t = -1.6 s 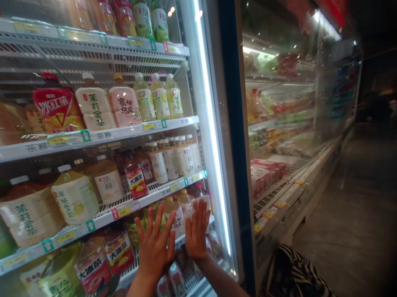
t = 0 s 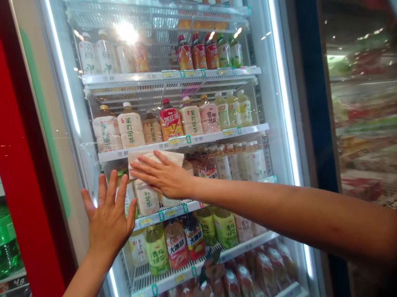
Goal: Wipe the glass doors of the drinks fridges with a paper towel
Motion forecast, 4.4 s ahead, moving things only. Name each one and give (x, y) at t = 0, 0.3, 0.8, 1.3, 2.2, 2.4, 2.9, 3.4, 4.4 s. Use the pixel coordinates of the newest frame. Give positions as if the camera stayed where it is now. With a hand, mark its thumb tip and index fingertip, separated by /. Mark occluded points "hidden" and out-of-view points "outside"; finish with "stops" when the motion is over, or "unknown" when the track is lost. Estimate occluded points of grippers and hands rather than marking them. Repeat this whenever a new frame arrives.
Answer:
white paper towel: (156, 165) (155, 157) (215, 124) (243, 148) (256, 177) (246, 171) (212, 211) (194, 237) (229, 226)
left hand: (137, 198)/(126, 176) (142, 194)/(132, 170) (196, 170)/(196, 144) (235, 158)/(242, 133) (247, 179)/(248, 158) (227, 196)/(228, 175) (185, 226)/(183, 208) (161, 249)/(159, 228) (209, 253)/(210, 231)
right hand: (144, 182)/(128, 169) (147, 173)/(130, 159) (199, 147)/(192, 128) (227, 156)/(224, 137) (245, 173)/(254, 156) (233, 181)/(243, 163) (201, 215)/(204, 196) (176, 238)/(174, 219) (216, 235)/(221, 217)

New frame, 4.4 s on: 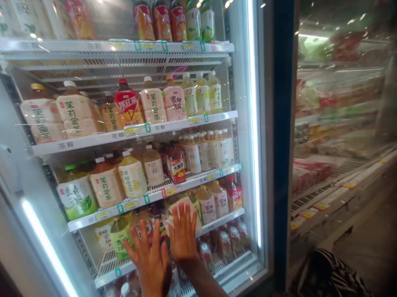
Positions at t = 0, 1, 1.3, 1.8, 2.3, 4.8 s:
white paper towel: (182, 217) (235, 197) (214, 229) (174, 239) (142, 244) hidden
left hand: (160, 243)/(158, 225) (200, 231)/(202, 213) (191, 235)/(192, 218) (146, 260)/(142, 241) (112, 289)/(107, 266) (226, 257)/(243, 250)
right hand: (172, 225)/(174, 209) (224, 204)/(234, 191) (202, 225)/(211, 211) (164, 243)/(166, 227) (129, 267)/(127, 247) unknown

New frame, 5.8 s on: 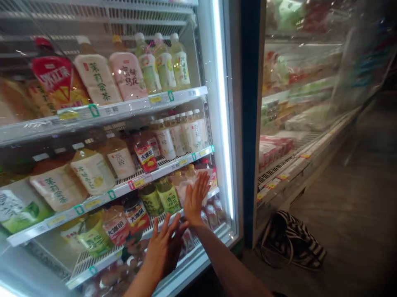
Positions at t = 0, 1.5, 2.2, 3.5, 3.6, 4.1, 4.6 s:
white paper towel: (196, 186) (103, 216) (99, 179) (164, 165) (167, 155) (180, 155) (169, 161)
left hand: (182, 241)/(187, 224) (74, 224)/(54, 211) (76, 223)/(53, 210) (153, 192)/(149, 175) (154, 189)/(150, 172) (154, 189)/(151, 173) (151, 190)/(149, 172)
right hand: (191, 192)/(203, 179) (99, 225)/(71, 219) (97, 204)/(67, 195) (158, 178)/(156, 163) (162, 165)/(162, 148) (177, 166)/(180, 149) (163, 168)/(165, 150)

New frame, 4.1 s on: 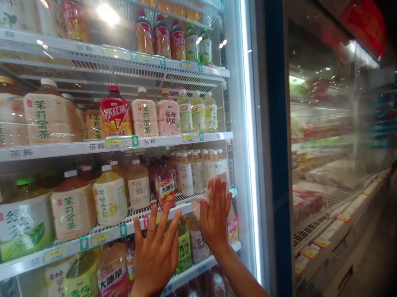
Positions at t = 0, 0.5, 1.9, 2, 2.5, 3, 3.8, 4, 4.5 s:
white paper towel: (212, 196) (200, 202) (102, 267) (101, 268) (123, 264) (156, 247) (211, 235) (218, 233) (230, 251)
left hand: (178, 234)/(180, 212) (175, 234)/(179, 212) outside outside outside (120, 289)/(109, 270) (185, 262)/(186, 242) (193, 256)/(194, 236) (191, 257)/(193, 237)
right hand: (205, 208)/(213, 189) (191, 208)/(198, 189) (92, 280)/(91, 256) (89, 284)/(85, 260) (114, 276)/(111, 254) (146, 258)/(149, 236) (199, 239)/(209, 221) (207, 239)/(218, 222) (218, 241)/(233, 228)

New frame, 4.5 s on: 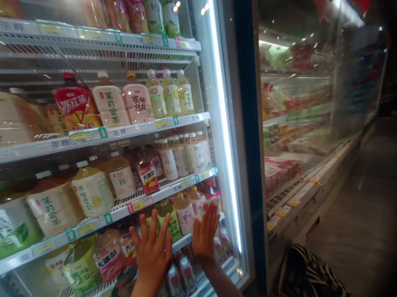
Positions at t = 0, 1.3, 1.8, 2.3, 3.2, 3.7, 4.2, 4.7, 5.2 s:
white paper towel: (205, 221) (73, 194) (67, 208) (129, 190) (200, 159) (204, 155) (143, 157) (72, 192) (36, 223)
right hand: (196, 215)/(207, 202) (60, 221)/(39, 196) (50, 242)/(27, 220) (119, 212)/(105, 192) (191, 168)/(198, 149) (197, 160)/(208, 142) (137, 170)/(135, 146) (69, 201)/(42, 175) (20, 237)/outside

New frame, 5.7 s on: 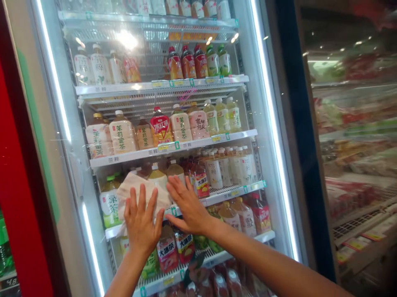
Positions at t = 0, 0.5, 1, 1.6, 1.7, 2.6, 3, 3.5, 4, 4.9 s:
white paper towel: (143, 195) (171, 197) (172, 201) (144, 175) (139, 176) (144, 210) (169, 190) (206, 167) (212, 163) (154, 187)
left hand: (159, 202)/(153, 181) (187, 205)/(189, 182) (188, 207)/(194, 188) (165, 193)/(168, 174) (161, 194)/(162, 175) (167, 223)/(165, 205) (190, 209)/(192, 191) (224, 189)/(232, 172) (230, 187)/(240, 171) (175, 208)/(177, 190)
right hand: (166, 206)/(166, 178) (196, 187)/(197, 161) (203, 185)/(202, 166) (196, 197)/(197, 180) (194, 203)/(195, 185) (195, 212)/(192, 198) (225, 195)/(225, 181) (245, 190)/(248, 176) (251, 189)/(257, 174) (192, 213)/(196, 194)

